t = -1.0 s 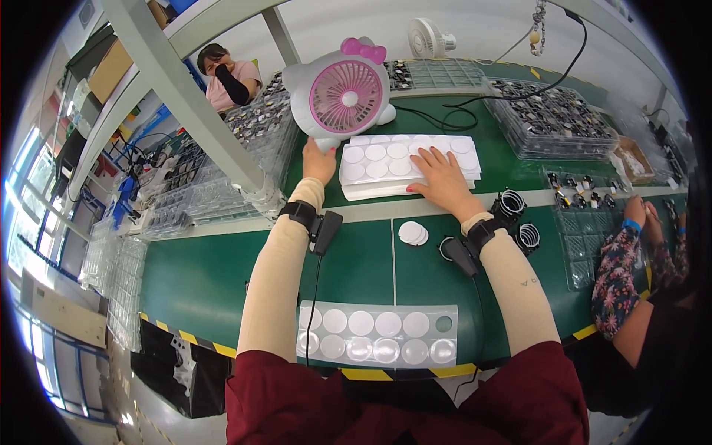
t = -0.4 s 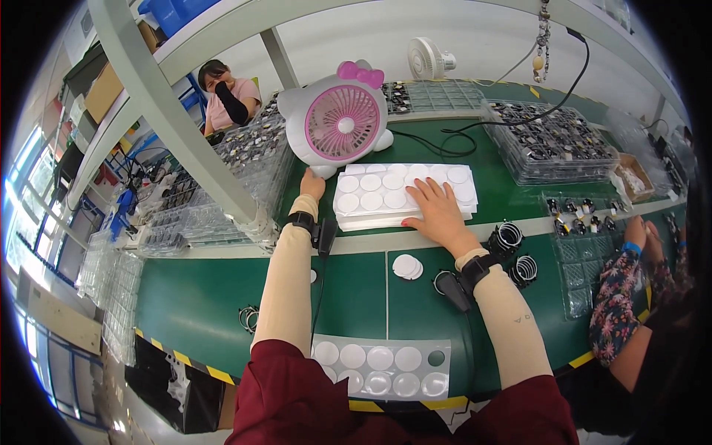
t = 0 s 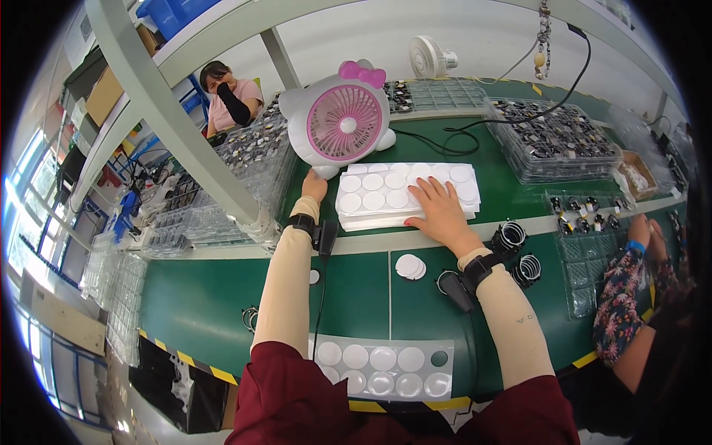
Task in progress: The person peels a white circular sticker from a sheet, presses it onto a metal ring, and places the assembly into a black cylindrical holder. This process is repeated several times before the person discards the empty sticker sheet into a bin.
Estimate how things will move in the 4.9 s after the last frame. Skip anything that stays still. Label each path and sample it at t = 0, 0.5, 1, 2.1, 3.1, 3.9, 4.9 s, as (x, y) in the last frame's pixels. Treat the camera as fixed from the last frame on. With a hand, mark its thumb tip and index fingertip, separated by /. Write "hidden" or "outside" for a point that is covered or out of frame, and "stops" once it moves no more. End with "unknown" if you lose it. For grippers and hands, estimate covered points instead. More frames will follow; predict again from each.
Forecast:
stack of white sticker sheets: (407, 195) (409, 194) (413, 194) (413, 196) (361, 206) stops
white circular sticker: (412, 358) (412, 358) (412, 358) (412, 358) (412, 358) (422, 346) (413, 287)
left hand: (323, 179)/(314, 166) (341, 161)/(342, 152) (398, 172)/(384, 172) (393, 174)/(379, 181) (356, 366)/(344, 350) (373, 359)/(360, 339) (330, 293)/(331, 287)
right hand: (409, 222)/(413, 188) (412, 213)/(416, 186) (405, 220)/(416, 184) (452, 168)/(469, 185) (406, 278)/(412, 246) (424, 366)/(400, 340) (405, 298)/(402, 294)

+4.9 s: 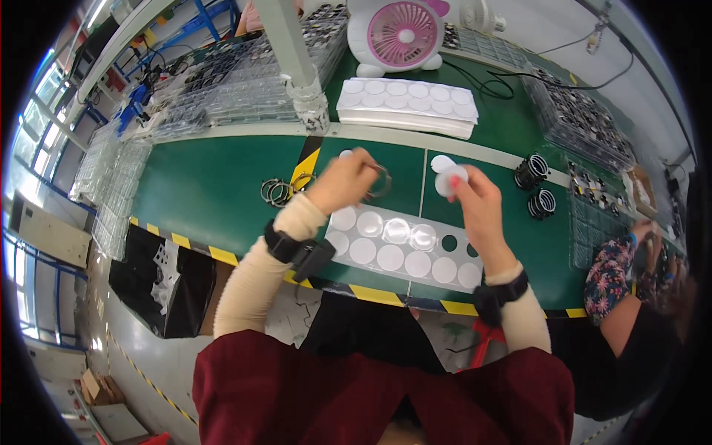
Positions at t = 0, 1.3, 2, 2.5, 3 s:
white circular sticker: (451, 181) (416, 195) stops
dark metal ring: (375, 180) (414, 194) stops
left hand: (367, 173)/(367, 169) (401, 172)/(416, 182) stops
right hand: (445, 187)/(441, 184) (413, 194)/(425, 185) (416, 192)/(426, 184) (414, 194)/(424, 187) (407, 190)/(409, 181)

